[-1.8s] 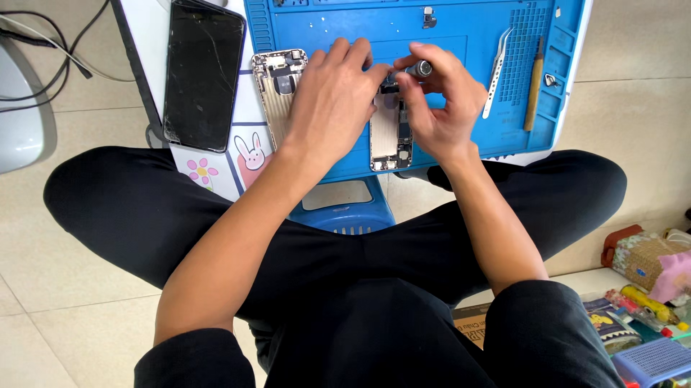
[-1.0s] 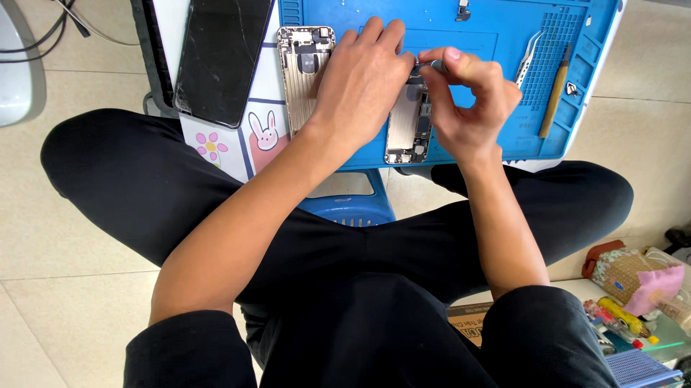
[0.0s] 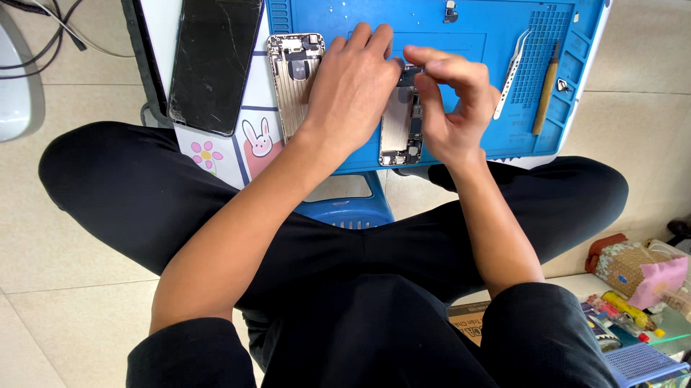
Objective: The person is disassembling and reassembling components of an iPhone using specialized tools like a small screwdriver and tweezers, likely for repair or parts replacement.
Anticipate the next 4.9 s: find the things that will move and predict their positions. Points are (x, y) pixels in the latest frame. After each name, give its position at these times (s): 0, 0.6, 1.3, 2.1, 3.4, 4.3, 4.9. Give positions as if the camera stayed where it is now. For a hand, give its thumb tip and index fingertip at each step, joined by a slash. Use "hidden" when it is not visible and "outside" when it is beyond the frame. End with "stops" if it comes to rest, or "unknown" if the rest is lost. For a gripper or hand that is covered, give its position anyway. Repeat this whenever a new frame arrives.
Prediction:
light blue precision screwdriver: (419, 69) (420, 71) (420, 69) (420, 67) (441, 65) (499, 40) (443, 67)
open iPhone housing with logic board: (402, 116) (403, 115) (403, 117) (401, 116) (407, 116) (408, 118) (432, 135)
left hand: (371, 79)/(381, 81) (376, 80)/(377, 82) (376, 80)/(380, 74) (375, 77)/(379, 74) (386, 97)/(382, 70) (406, 70)/(396, 51) (442, 55)/(453, 23)
right hand: (423, 74)/(432, 70) (425, 73)/(425, 65) (427, 69)/(421, 62) (428, 67)/(419, 56) (442, 62)/(451, 49) (538, 38)/(561, 22) (464, 68)/(461, 67)

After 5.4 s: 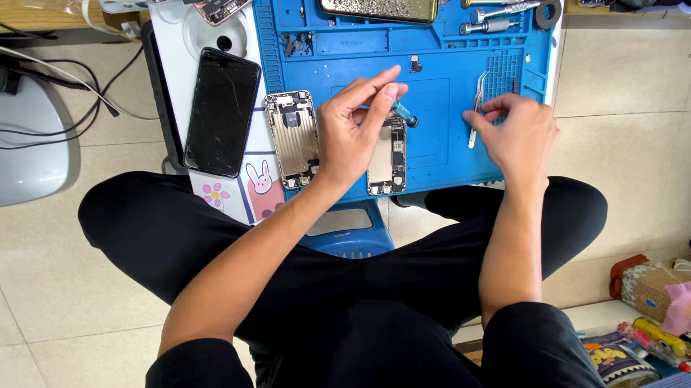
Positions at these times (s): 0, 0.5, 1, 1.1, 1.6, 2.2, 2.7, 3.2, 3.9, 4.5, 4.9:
light blue precision screwdriver: (401, 111) (408, 142) (404, 140) (403, 141) (399, 152) (400, 156) (426, 212) (411, 206) (408, 211) stops
curved metal tweezers: (476, 110) (483, 91) (492, 85) (501, 90) (463, 122) (464, 121) (377, 103) (347, 93) stops
left hand: (393, 91)/(398, 69) (409, 115)/(416, 95) (408, 108)/(417, 90) (408, 108)/(416, 90) (408, 117)/(422, 99) (410, 117)/(423, 100) (449, 181)/(466, 173) (436, 164)/(448, 161) (436, 166)/(447, 167) stops
right hand: (465, 111)/(483, 109) (485, 98)/(492, 98) (482, 78)/(478, 76) (494, 83)/(485, 75) (446, 121)/(440, 114) (447, 119)/(440, 112) (369, 101)/(366, 92) (344, 93)/(340, 87) stops

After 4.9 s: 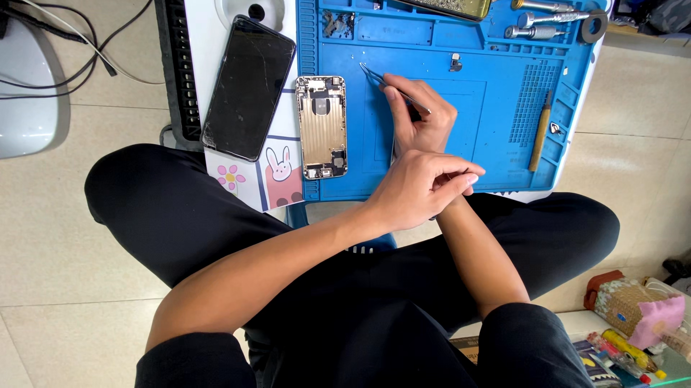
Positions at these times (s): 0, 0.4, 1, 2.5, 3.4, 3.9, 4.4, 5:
light blue precision screwdriver: (438, 223) (439, 225) (399, 95) hidden hidden hidden hidden hidden
curved metal tweezers: (396, 89) (426, 97) (499, 125) (448, 144) (448, 136) stops
open iPhone housing with logic board: (429, 166) (429, 166) (429, 166) (416, 150) stops
left hand: (470, 175)/(479, 179) (478, 184)/(490, 186) (437, 71)/(449, 71) (400, 105)/(404, 94) (397, 106)/(401, 93) (396, 105)/(401, 94) (398, 105)/(402, 92) (404, 108)/(404, 93)
right hand: (389, 85)/(384, 77) (416, 93)/(411, 82) (495, 116)/(497, 99) (429, 129)/(432, 123) (427, 127)/(430, 119) (431, 125)/(431, 120) stops

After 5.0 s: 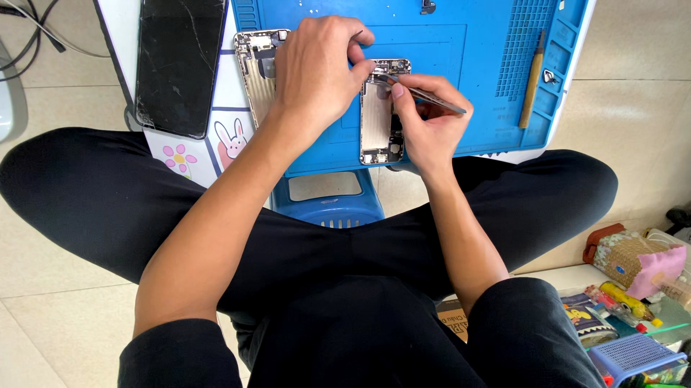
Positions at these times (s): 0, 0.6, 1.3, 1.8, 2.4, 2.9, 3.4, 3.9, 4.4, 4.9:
curved metal tweezers: (422, 94) (427, 90) (423, 91) (429, 87) (431, 79) (430, 52) (431, 51) (430, 51) (432, 50) (419, 95)
left hand: (370, 61)/(367, 43) (369, 62)/(368, 42) (371, 63)/(367, 39) (372, 62)/(368, 38) (367, 76)/(370, 40) (370, 88)/(370, 49) (371, 88)/(369, 49) (372, 87)/(369, 46) (368, 86)/(369, 47) (372, 86)/(365, 60)
right hand: (398, 84)/(400, 80) (404, 82)/(404, 75) (400, 83)/(400, 74) (403, 80)/(406, 74) (404, 69)/(402, 67) (400, 48)/(397, 58) (403, 46)/(399, 55) (403, 46)/(399, 55) (404, 45)/(400, 54) (396, 80)/(392, 79)

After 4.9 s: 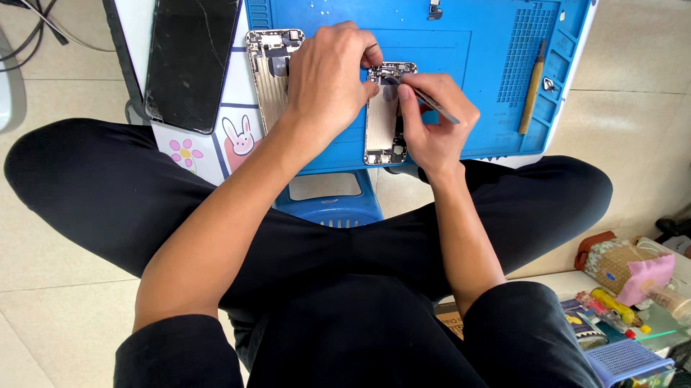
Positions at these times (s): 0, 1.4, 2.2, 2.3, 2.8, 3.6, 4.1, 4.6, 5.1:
curved metal tweezers: (426, 99) (416, 105) (423, 106) (427, 93) (457, 73) (453, 70) (468, 63) (456, 31) (465, 34)
small black metal bracket: hidden (377, 69) (381, 62) (384, 56) (391, 53) (393, 63) (409, 47) (389, 13) (405, 8)
left hand: (379, 89)/(373, 64) (374, 78)/(378, 64) (372, 57)/(378, 59) (376, 53)/(379, 54) (386, 48)/(391, 48) (384, 55)/(391, 56) (431, 120)/(435, 108) (453, 205)/(450, 205) (438, 192)/(429, 190)
right hand: (405, 84)/(401, 83) (397, 84)/(397, 80) (404, 83)/(401, 79) (412, 80)/(409, 74) (439, 62)/(428, 60) (431, 58)/(428, 55) (451, 48)/(455, 36) (443, 15)/(457, 25) (453, 15)/(465, 25)

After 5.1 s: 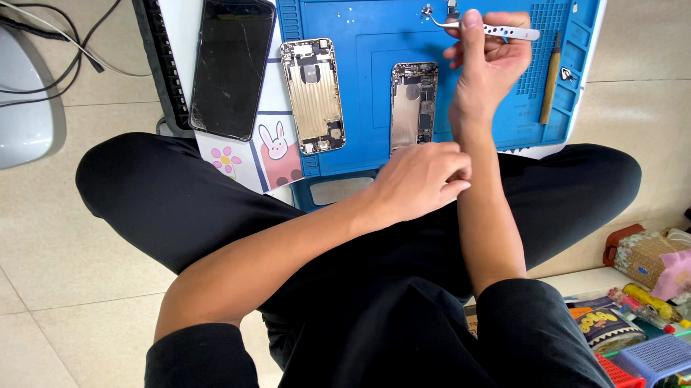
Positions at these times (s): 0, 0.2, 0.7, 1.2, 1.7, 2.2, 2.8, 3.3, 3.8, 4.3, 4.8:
light blue precision screwdriver: hidden (363, 160) (366, 159) (362, 160) (364, 156) (375, 158) (377, 150) stops
curved metal tweezers: (486, 30) (511, 34) (499, 34) (496, 36) (495, 37) (497, 37) (493, 38) stops
open iPhone housing with logic board: (412, 110) (413, 111) (418, 104) (416, 99) (419, 100) (447, 100) (459, 97) (456, 98) (450, 99) (448, 98) (430, 99)
small black metal bracket: (426, 12) (454, 10) (444, 13) (441, 14) (439, 17) (442, 19) (437, 22) stops
left hand: (466, 184)/(457, 182) (398, 153)/(409, 167) (402, 148)/(415, 164) (394, 156)/(406, 173) (401, 146)/(407, 168) (445, 144)/(433, 172) (454, 129)/(444, 155) (454, 133)/(439, 162) (452, 140)/(435, 167) (444, 139)/(433, 170) (430, 144)/(424, 162)
right hand: (474, 14)/(485, 22) (501, 17)/(510, 26) (488, 21)/(496, 27) (487, 21)/(494, 29) (484, 23)/(491, 31) (486, 26)/(493, 29) (482, 24)/(486, 32) stops

